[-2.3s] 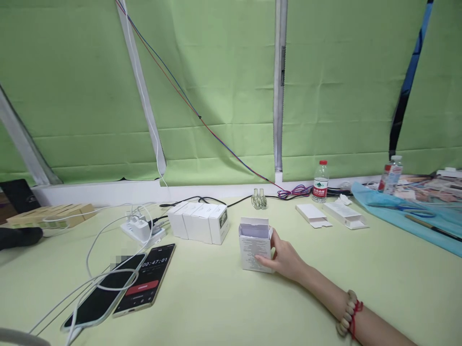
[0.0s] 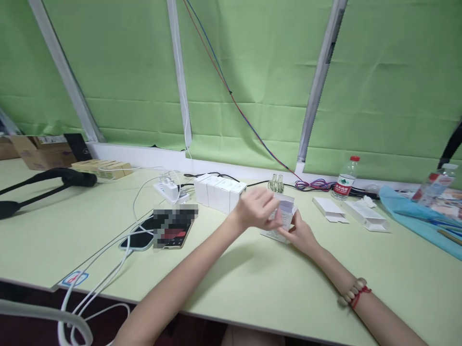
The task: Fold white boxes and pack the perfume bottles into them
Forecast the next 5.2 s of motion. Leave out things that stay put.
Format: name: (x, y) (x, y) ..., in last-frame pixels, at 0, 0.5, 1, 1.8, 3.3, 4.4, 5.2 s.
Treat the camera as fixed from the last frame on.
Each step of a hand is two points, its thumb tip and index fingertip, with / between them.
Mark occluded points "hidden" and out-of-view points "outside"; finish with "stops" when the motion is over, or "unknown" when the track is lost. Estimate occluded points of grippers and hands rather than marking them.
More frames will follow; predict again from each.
white perfume box with flower print: (282, 217) (279, 213) (279, 214) (271, 211) (268, 223) stops
round glass perfume bottle: (279, 185) (279, 185) (279, 185) (279, 185) (279, 185) (286, 187) (297, 199)
left hand: (275, 206)/(271, 212) (272, 225)/(261, 203) (272, 226)/(267, 209) (269, 226)/(272, 216) (260, 209)/(252, 202) stops
right hand: (276, 226)/(285, 215) (287, 222)/(288, 210) (289, 207)/(280, 210) unknown

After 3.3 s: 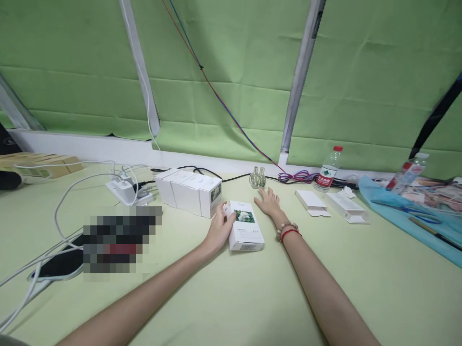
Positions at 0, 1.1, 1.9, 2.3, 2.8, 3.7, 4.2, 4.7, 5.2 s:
white perfume box with flower print: (245, 227) (245, 227) (246, 228) (247, 228) (247, 228) (248, 211) (270, 240) (257, 224) (262, 230)
round glass perfume bottle: (261, 179) (267, 183) (278, 198) (278, 198) (277, 204) stops
left hand: (235, 212)/(228, 202) (235, 213)/(230, 204) (237, 213)/(231, 204) (236, 213)/(231, 203) (236, 213)/(232, 204) (244, 222)/(230, 199) (254, 246)/(262, 222) (248, 235)/(251, 218) (255, 238)/(249, 216)
right hand: (256, 198)/(260, 189) (264, 195)/(264, 195) (283, 188)/(278, 184) (283, 188)/(278, 184) (275, 191)/(281, 191) (278, 202)/(276, 195) (274, 204)/(277, 200) (275, 202)/(280, 201) (274, 205)/(269, 197)

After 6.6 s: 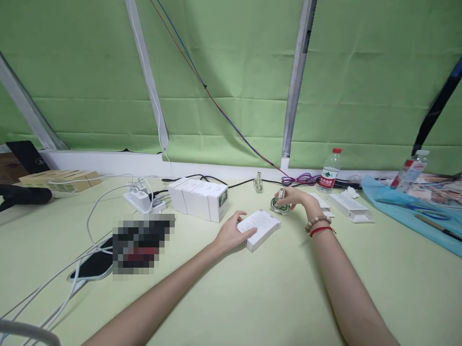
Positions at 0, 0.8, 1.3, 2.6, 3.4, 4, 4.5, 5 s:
white perfume box with flower print: (258, 229) (264, 233) (265, 233) (252, 207) (250, 217) stops
round glass perfume bottle: (280, 203) (278, 204) (277, 205) (266, 174) (251, 194) (248, 201) stops
left hand: (255, 229)/(247, 216) (264, 252)/(262, 222) (264, 255)/(259, 217) (251, 223)/(236, 205) (252, 223)/(232, 201) (245, 218)/(233, 201) stops
right hand: (279, 205)/(275, 197) (277, 204)/(274, 197) (276, 207)/(272, 201) (267, 169)/(265, 149) (247, 193)/(242, 183) (246, 204)/(239, 193) (247, 193)/(247, 199) (247, 196)/(246, 199)

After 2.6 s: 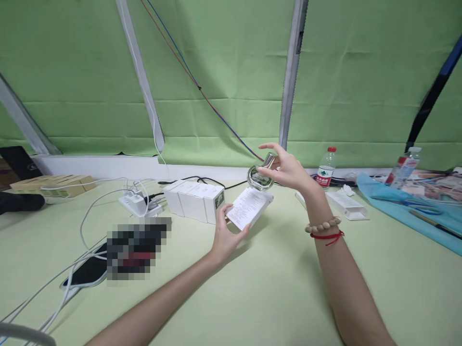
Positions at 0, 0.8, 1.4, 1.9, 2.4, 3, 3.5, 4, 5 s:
white perfume box with flower print: (248, 209) (247, 218) stops
round glass perfume bottle: (261, 175) (247, 195) (244, 203) (244, 205) (244, 206) (243, 208) (244, 209) hidden hidden
left hand: (247, 224)/(233, 207) (248, 224)/(228, 202) (242, 220)/(230, 203) (243, 222)/(230, 203) (242, 222)/(230, 203) (243, 222)/(231, 203) (242, 221)/(231, 203) (243, 221)/(230, 202) (236, 215)/(231, 203)
right hand: (262, 170)/(260, 150) (243, 195)/(238, 184) (242, 205)/(235, 194) (243, 194)/(243, 200) (243, 198)/(243, 201) (240, 201)/(248, 206) (240, 200)/(249, 208) (242, 204)/(243, 210) (251, 195)/(245, 196)

